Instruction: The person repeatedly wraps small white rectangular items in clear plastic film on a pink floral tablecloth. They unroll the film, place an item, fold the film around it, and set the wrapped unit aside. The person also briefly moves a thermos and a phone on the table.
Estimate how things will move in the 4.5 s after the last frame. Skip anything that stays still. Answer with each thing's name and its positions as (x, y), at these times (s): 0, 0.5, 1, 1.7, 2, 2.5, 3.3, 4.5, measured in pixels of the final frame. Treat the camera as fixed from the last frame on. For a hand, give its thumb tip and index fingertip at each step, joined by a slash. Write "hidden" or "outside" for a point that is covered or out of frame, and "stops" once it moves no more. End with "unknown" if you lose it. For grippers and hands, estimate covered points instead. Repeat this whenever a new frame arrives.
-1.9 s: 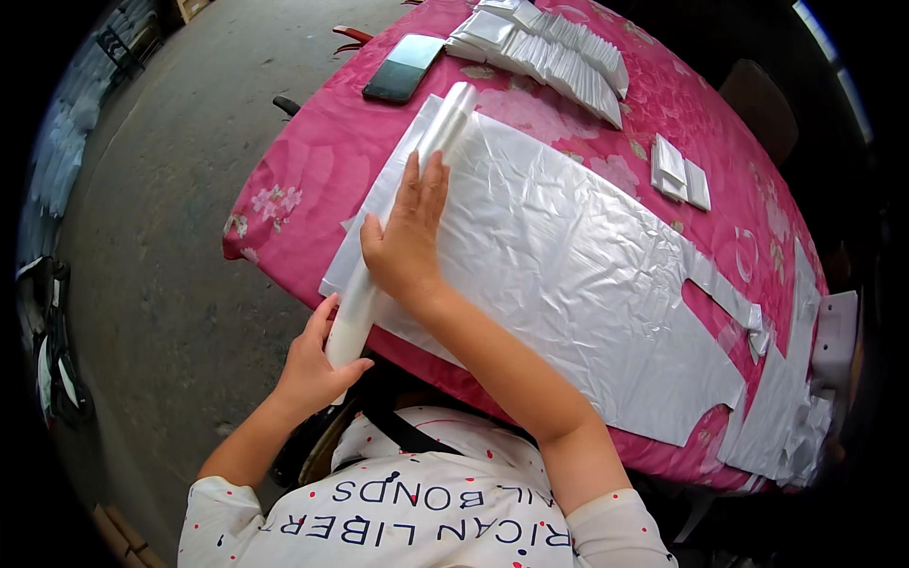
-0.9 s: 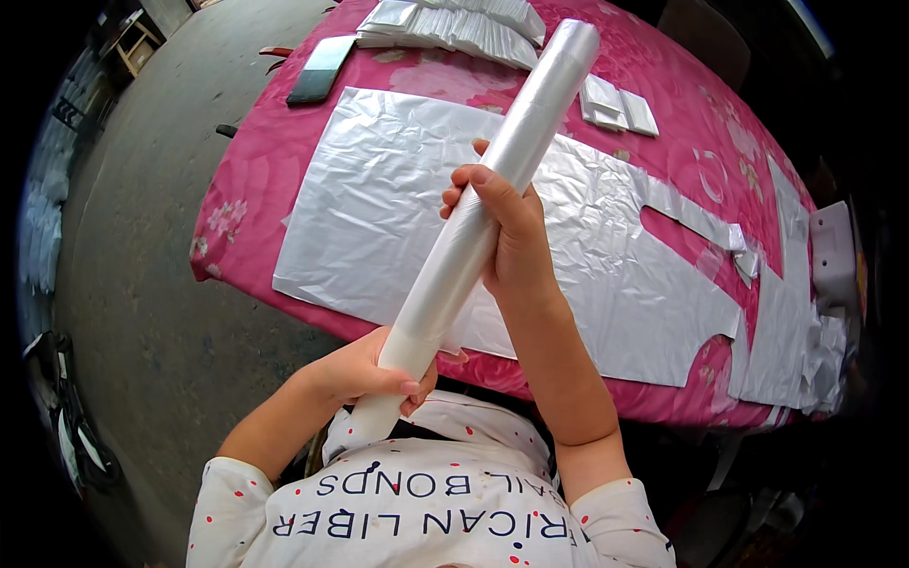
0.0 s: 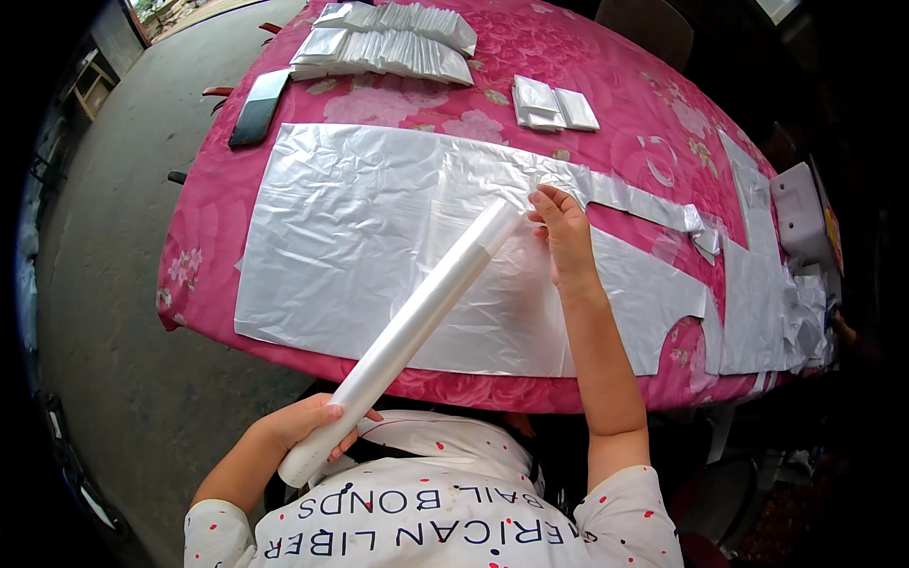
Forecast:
white rolling tube: (405, 338) (394, 354) (390, 366) (389, 370) (379, 381) (389, 417) (469, 300) (508, 297)
translucent plastic sheet: (440, 291) (430, 308) (433, 310) (436, 310) (457, 299) (535, 271) (479, 260) (472, 266)
left hand: (342, 408)/(374, 421) (336, 412)/(375, 434) (339, 431)/(370, 437) (336, 432)/(367, 438) (328, 437)/(363, 439) (322, 455)/(334, 435) (442, 414)/(463, 347) (437, 406)/(477, 369)
right hand: (537, 193)/(539, 190) (492, 240)/(497, 243) (509, 234)/(512, 255) (502, 225)/(509, 244) (538, 216)/(541, 228) (613, 201)/(610, 209) (521, 179)/(523, 187) (523, 324)/(517, 283)

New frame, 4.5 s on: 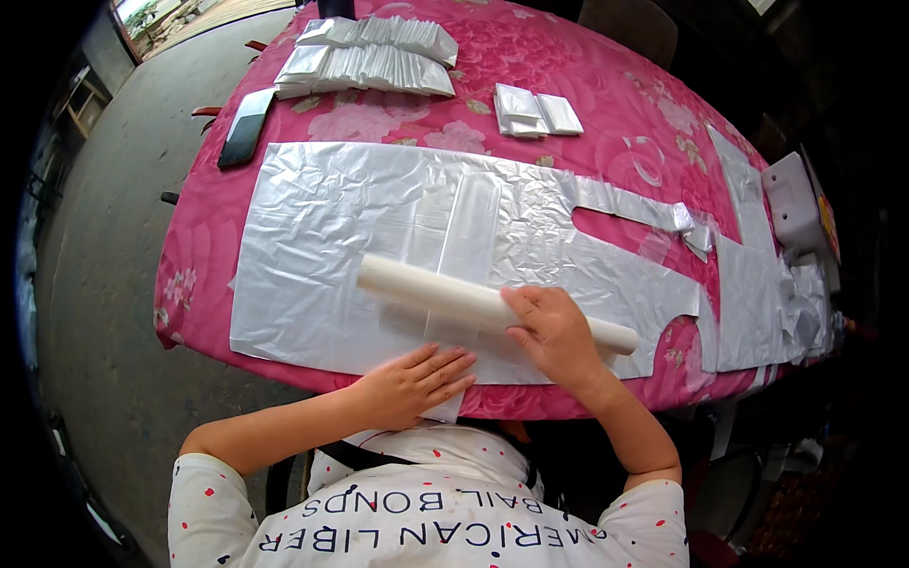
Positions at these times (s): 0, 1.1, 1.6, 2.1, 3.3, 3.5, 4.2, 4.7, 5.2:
white rolling tube: (497, 307) (478, 203) stops
translucent plastic sheet: (462, 277) (458, 316) (464, 279) (466, 268) (461, 302) (460, 288) stops
left hand: (432, 416)/(470, 379) (437, 410)/(467, 382) (442, 324)/(431, 274) (462, 364)/(459, 303) (433, 340)/(447, 308) (438, 311)/(424, 264) (476, 323)/(473, 270) unknown
right hand: (514, 333)/(505, 292) (478, 367)/(459, 339) (481, 305)/(480, 310) (479, 319)/(496, 292) (485, 329)/(478, 321) (478, 297)/(484, 312) (473, 290)/(484, 309) (471, 306)/(489, 312) (473, 304)/(480, 287)

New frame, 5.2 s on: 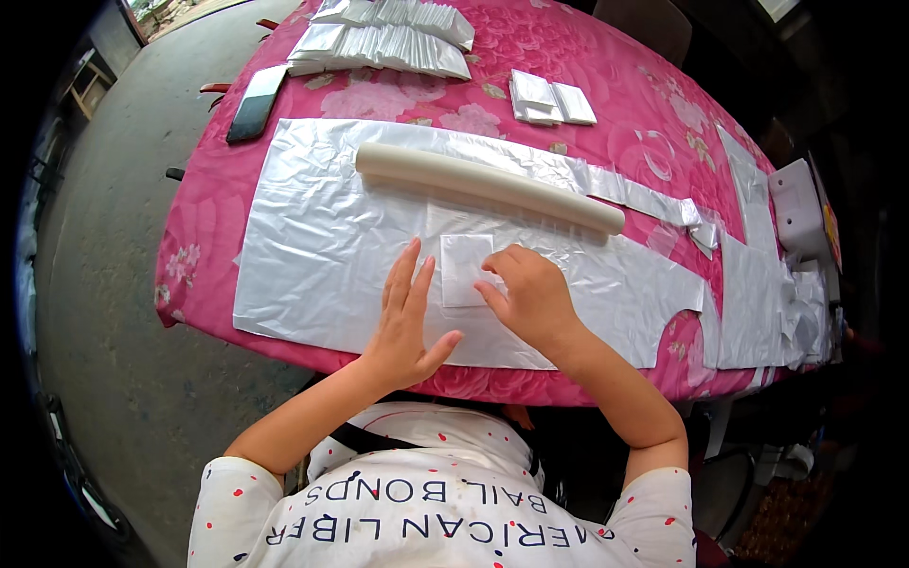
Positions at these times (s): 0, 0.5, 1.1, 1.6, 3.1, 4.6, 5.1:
white rolling tube: (491, 185) (491, 185) (491, 185) (491, 185) (536, 272) (555, 284) (550, 287)
translucent plastic sheet: (467, 270) (473, 254) (479, 234) (581, 106) stops
translucent plastic sheet: (433, 244) (433, 244) (433, 244) (433, 244) (433, 244) (458, 260) (428, 247)
left hand: (461, 336)/(431, 259) (348, 400)/(357, 395) (355, 368)/(346, 331) (346, 366)/(341, 330) (547, 373)/(560, 318) (392, 259)/(395, 259) (305, 238)/(311, 234)
right hand: (483, 287)/(491, 270) (325, 387)/(322, 334) (501, 236)/(506, 229) (596, 101)/(593, 101) (668, 297)/(679, 276) (545, 391)/(576, 373) (527, 406)/(543, 410)

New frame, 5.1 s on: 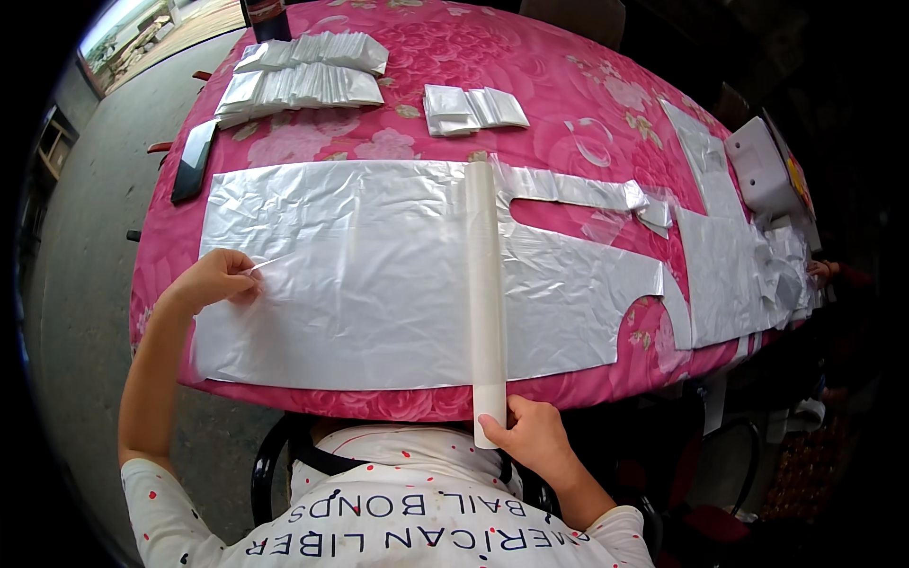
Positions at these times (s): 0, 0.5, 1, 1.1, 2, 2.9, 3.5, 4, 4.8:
white rolling tube: (487, 298) (493, 304) (488, 306) (487, 303) (487, 303) (493, 310) (489, 311) (490, 302) (306, 299)
translucent plastic sheet: (362, 277) (361, 274) (354, 274) (354, 272) (353, 253) (368, 270) (362, 280) (366, 276) (300, 280)
left hand: (250, 285)/(255, 280) (459, 308)/(468, 264) (467, 315)/(466, 267) (468, 314)/(466, 266) (473, 319)/(468, 268) (449, 186)/(455, 157) (416, 234)/(419, 200) (443, 169)/(469, 186) (212, 353)/(226, 342)
right hand: (481, 420)/(503, 420) (489, 424)/(504, 423) (485, 355)/(509, 361) (484, 285)/(505, 307) (288, 224)/(287, 190) (465, 353)/(464, 313) (464, 353)/(458, 325) (479, 353)/(475, 319) (322, 320)/(301, 279)

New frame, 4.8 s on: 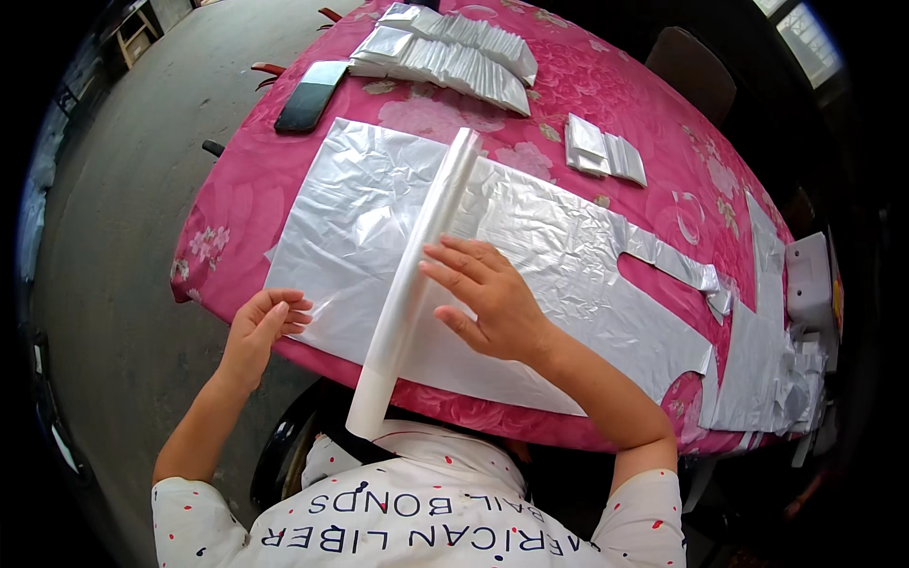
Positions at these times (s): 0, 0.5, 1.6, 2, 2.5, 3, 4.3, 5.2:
white rolling tube: (409, 281) (321, 248) (418, 322) (401, 352) (399, 364) (401, 369) (391, 385) (501, 320)
translucent plastic sheet: (391, 256) (328, 223) (453, 284) (441, 312) (439, 322) (447, 322) (483, 309) (491, 279)
left hand: (281, 303)/(299, 296) (316, 374)/(278, 318) (374, 383)/(400, 399) (336, 405)/(377, 438) (338, 413)/(374, 442) (344, 435)/(376, 441) (328, 450)/(356, 446) (456, 386)/(482, 352)
right hand: (436, 312)/(426, 264) (299, 226)/(304, 177) (443, 256)/(458, 247) (530, 236)/(522, 236) (501, 266)/(514, 270) (515, 247)/(518, 269) (571, 233)/(570, 242) (548, 208)/(548, 218)

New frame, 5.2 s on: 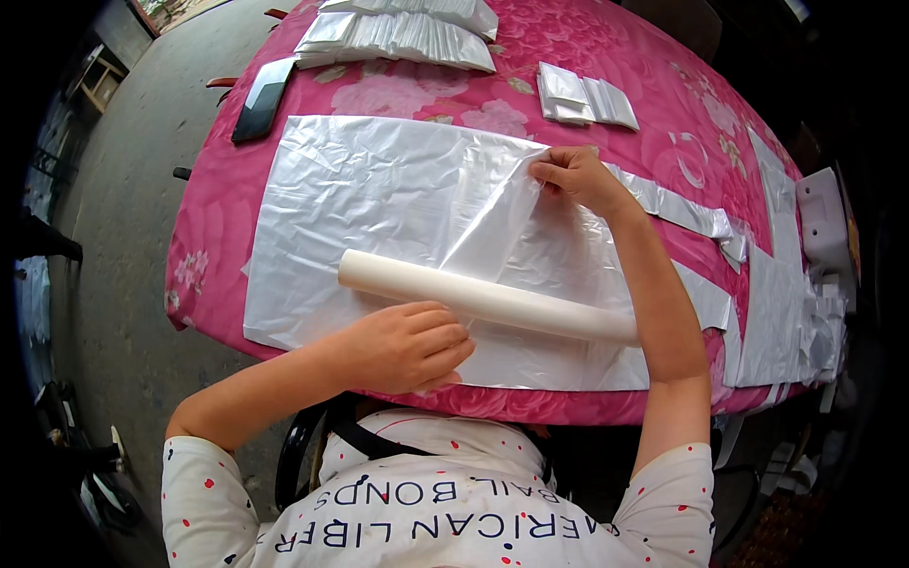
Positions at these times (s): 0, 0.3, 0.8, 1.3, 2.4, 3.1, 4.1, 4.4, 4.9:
white rolling tube: (490, 301) (490, 301) (508, 308) (558, 278) (611, 262) (539, 220) (542, 196) stops
translucent plastic sheet: (480, 253) (484, 249) (465, 265) (467, 277) (480, 291) (472, 301) (479, 320) (495, 275) (494, 256)
left hand: (451, 376)/(473, 337) (440, 426)/(463, 356) (475, 429)/(482, 363) (452, 419)/(483, 352) (509, 343)/(514, 285) (457, 428)/(504, 394) (445, 379)/(479, 334) (464, 330)/(464, 275) (479, 349)/(480, 291)
right hand: (531, 168)/(534, 178) (536, 163)/(531, 164) (491, 329)/(483, 283) (545, 298)/(550, 250) (600, 274)/(614, 233) (521, 227)/(511, 190) (500, 349)/(485, 332) (504, 313)/(504, 311) (498, 309)/(513, 290)

